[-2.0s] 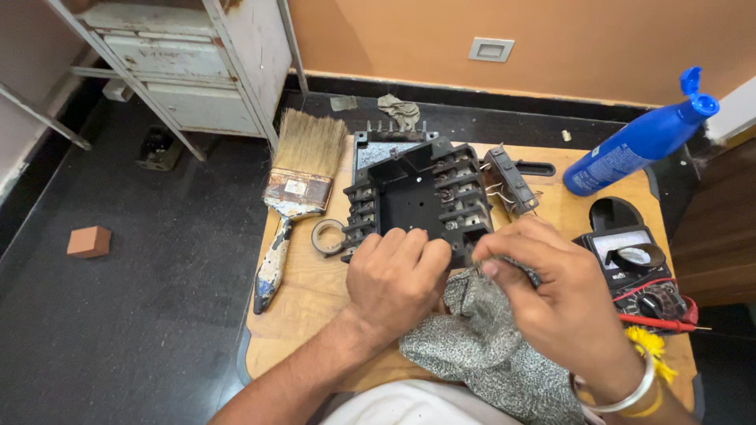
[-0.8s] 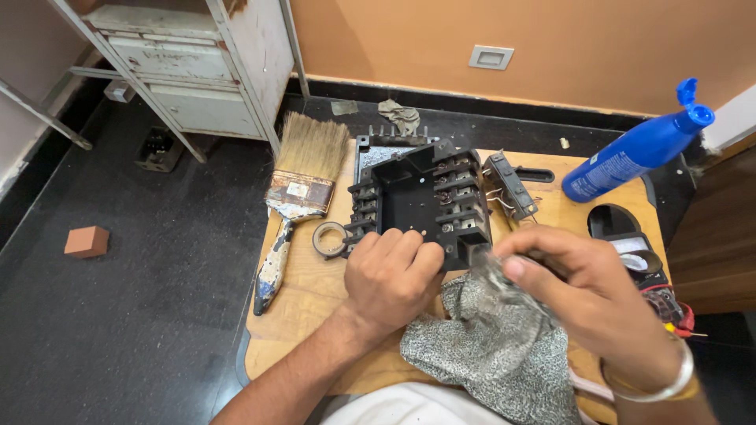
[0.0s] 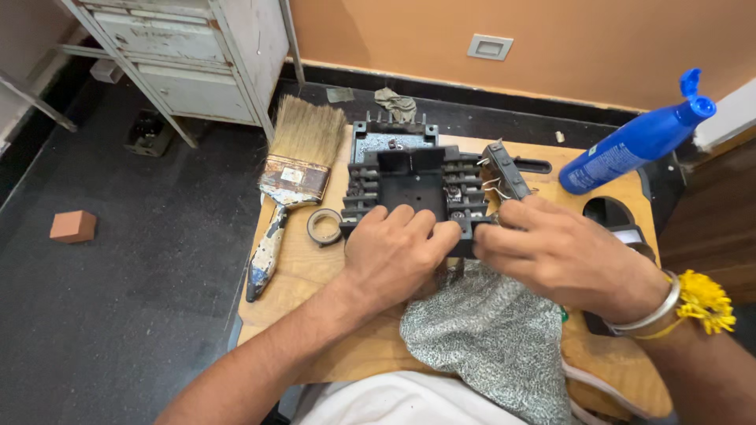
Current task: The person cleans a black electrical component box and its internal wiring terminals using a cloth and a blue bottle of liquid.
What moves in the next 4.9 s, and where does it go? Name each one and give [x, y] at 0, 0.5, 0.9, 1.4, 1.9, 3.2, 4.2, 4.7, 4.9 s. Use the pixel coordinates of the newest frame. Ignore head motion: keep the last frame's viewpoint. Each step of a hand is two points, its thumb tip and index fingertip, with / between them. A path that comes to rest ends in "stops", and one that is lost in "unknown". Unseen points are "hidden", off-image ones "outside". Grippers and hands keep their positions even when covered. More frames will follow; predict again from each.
black electrical terminal box: [416, 198] [412, 202] [418, 199] [428, 190] [435, 192] [440, 191] [425, 179] [429, 180] [427, 185]
gray patterned cloth: [490, 336] [489, 339] [490, 333] [487, 329] [489, 331] [491, 332] [475, 330] [485, 329] [497, 324]
left hand: [437, 243]/[435, 242] [448, 248]/[444, 242] [449, 236]/[446, 240] [461, 236]/[456, 234] [460, 231]/[459, 231] [468, 233]/[466, 233] [449, 228]/[450, 220] [454, 230]/[443, 237] [449, 231]/[436, 239]
right hand: [509, 275]/[489, 254] [503, 255]/[485, 237] [499, 244]/[492, 238] [514, 237]/[502, 225] [511, 239]/[506, 230] [524, 240]/[574, 236] [510, 279]/[543, 287] [505, 243]/[545, 269] [550, 221]/[582, 250]

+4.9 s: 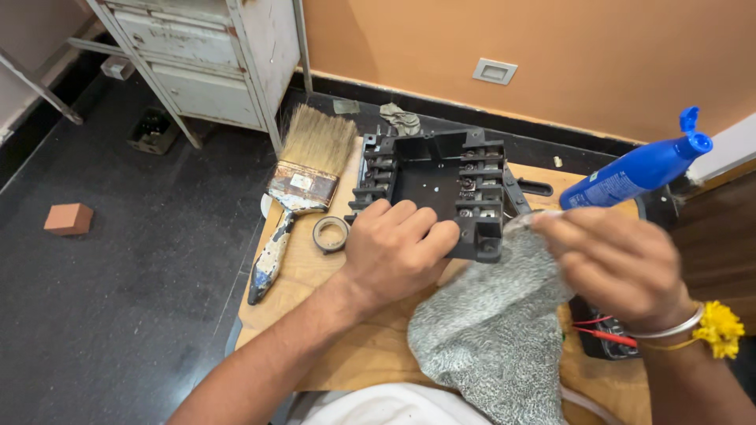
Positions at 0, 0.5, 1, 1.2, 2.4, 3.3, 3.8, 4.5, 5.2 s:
black electrical terminal box: [430, 192] [456, 223] [450, 231] [447, 237] [420, 262] [423, 276] [428, 271] [430, 271] [425, 257]
gray patterned cloth: [494, 331] [483, 340] [481, 348] [486, 348] [456, 369] [463, 382] [463, 377] [468, 379] [463, 369]
left hand: [449, 238]/[436, 245] [443, 268]/[420, 253] [436, 273]/[421, 256] [438, 287]/[422, 266] [412, 306]/[394, 299] [416, 324]/[399, 315] [416, 310]/[396, 314] [419, 316]/[394, 305] [419, 302]/[386, 294]
right hand: [547, 232]/[577, 262] [502, 255]/[505, 237] [498, 267]/[540, 257] [524, 278]/[542, 258] [474, 314]/[461, 275] [502, 356]/[457, 320] [491, 337]/[456, 306] [479, 306]/[463, 294] [468, 260]/[473, 254]

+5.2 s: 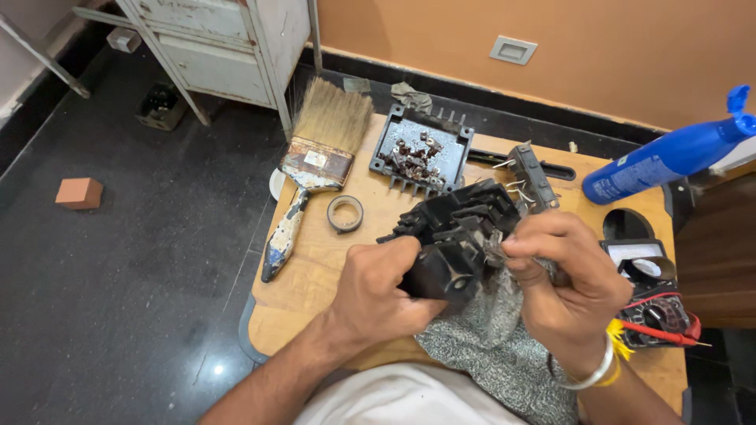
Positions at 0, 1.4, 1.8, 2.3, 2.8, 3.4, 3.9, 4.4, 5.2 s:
black electrical terminal box: [452, 238] [459, 235] [452, 238] [447, 240] [454, 250] [448, 264] [447, 268] [453, 275] [454, 278]
gray patterned cloth: [496, 352] [487, 358] [480, 364] [501, 356] [514, 331] [508, 352] [497, 351] [519, 347] [517, 345]
left hand: [444, 284]/[412, 275] [443, 283]/[410, 268] [437, 282]/[408, 267] [434, 294]/[409, 275] [437, 295]/[406, 285] [442, 303]/[421, 250] [435, 319]/[452, 253] [438, 317]/[449, 253] [436, 321]/[450, 259]
right hand: [501, 242]/[509, 235] [495, 293]/[474, 288] [486, 309]/[467, 299] [505, 246]/[481, 244] [523, 196]/[511, 189] [495, 270]/[476, 241] [506, 296]/[495, 276] [549, 286]/[536, 265] [554, 301]/[543, 293]

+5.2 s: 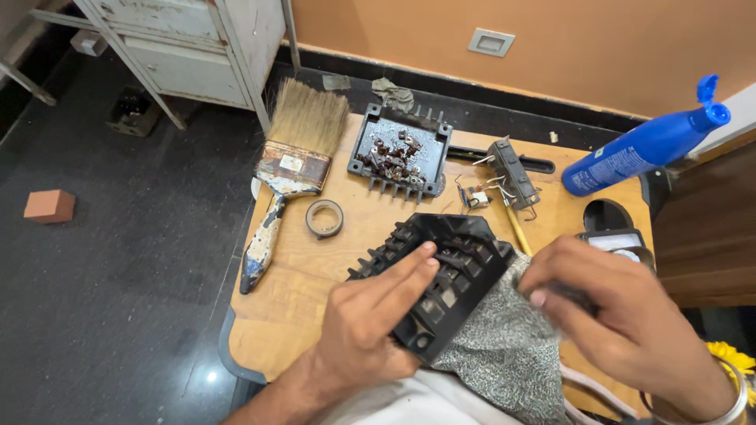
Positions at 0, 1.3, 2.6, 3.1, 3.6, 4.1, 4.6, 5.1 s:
black electrical terminal box: [439, 281] [446, 261] [445, 250] [432, 252] [440, 248] [431, 248] [426, 238] [425, 239]
gray patterned cloth: [506, 345] [475, 365] [454, 346] [495, 348] [491, 333] [494, 336] [494, 324] [467, 355]
left hand: [423, 326]/[434, 262] [444, 299]/[445, 235] [434, 290]/[429, 223] [431, 289]/[423, 220] [430, 288]/[419, 220] [426, 287]/[417, 219] [419, 278]/[403, 212] [425, 278]/[403, 214]
right hand: [541, 298]/[530, 292] [461, 280]/[460, 267] [462, 288]/[457, 282] [464, 216]/[465, 203] [503, 260]/[500, 248] [460, 191]/[462, 182] [501, 202]/[501, 192] [460, 236]/[456, 232]

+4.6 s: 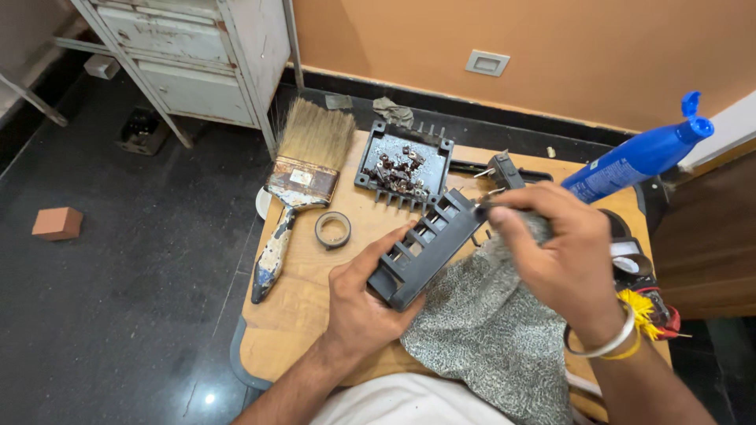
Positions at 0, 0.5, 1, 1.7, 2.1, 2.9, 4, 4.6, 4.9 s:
black electrical terminal box: [428, 249] [427, 250] [433, 245] [415, 250] [418, 253] [436, 249] [404, 296] [415, 276] [408, 278]
gray patterned cloth: [494, 331] [469, 361] [433, 369] [465, 366] [468, 374] [490, 353] [475, 354] [479, 351] [458, 354]
left hand: [421, 288]/[405, 224] [427, 288]/[405, 227] [422, 290]/[405, 223] [426, 284]/[404, 222] [436, 290]/[413, 233] [434, 288]/[419, 224] [390, 345]/[377, 269] [397, 326]/[392, 250] [415, 320]/[395, 236]
right hand: [498, 214]/[498, 205] [460, 247]/[456, 243] [401, 310]/[400, 300] [414, 256]/[415, 251] [415, 271]/[404, 258] [488, 218]/[490, 212] [478, 263]/[473, 255] [486, 287]/[493, 272] [443, 303]/[443, 289]

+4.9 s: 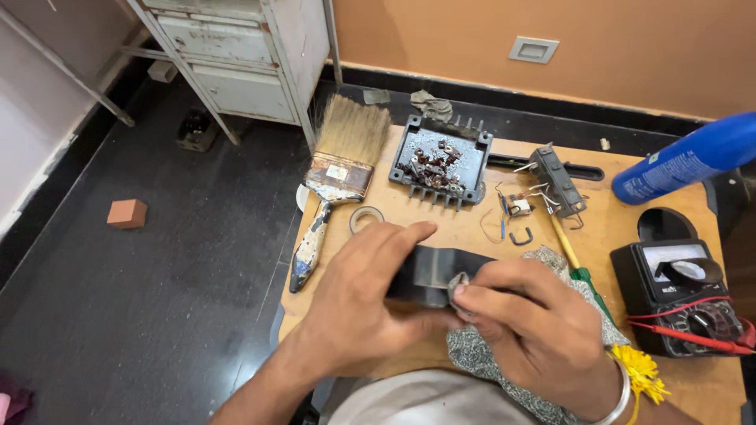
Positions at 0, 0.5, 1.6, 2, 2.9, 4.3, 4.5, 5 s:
black electrical terminal box: [435, 275] [450, 263] [487, 232] [466, 249] [448, 250] [458, 248] [456, 248] [449, 252]
gray patterned cloth: [484, 354] [501, 340] [549, 314] [548, 312] [526, 330] stops
blue flip-top bottle: [688, 161] [688, 161] [688, 161] [688, 161] [679, 148] [571, 176] [566, 175] [507, 189]
left hand: [442, 317]/[422, 232] [448, 295]/[393, 260] [449, 291]/[401, 261] [456, 297]/[411, 269] [432, 291]/[395, 235] [433, 298]/[410, 231] stops
right hand: [470, 302]/[470, 287] [513, 270]/[525, 247] [434, 265]/[425, 253] [447, 293]/[434, 285] [647, 159]/[717, 111] [543, 207]/[516, 183] [540, 209]/[513, 184] [526, 213]/[494, 170]

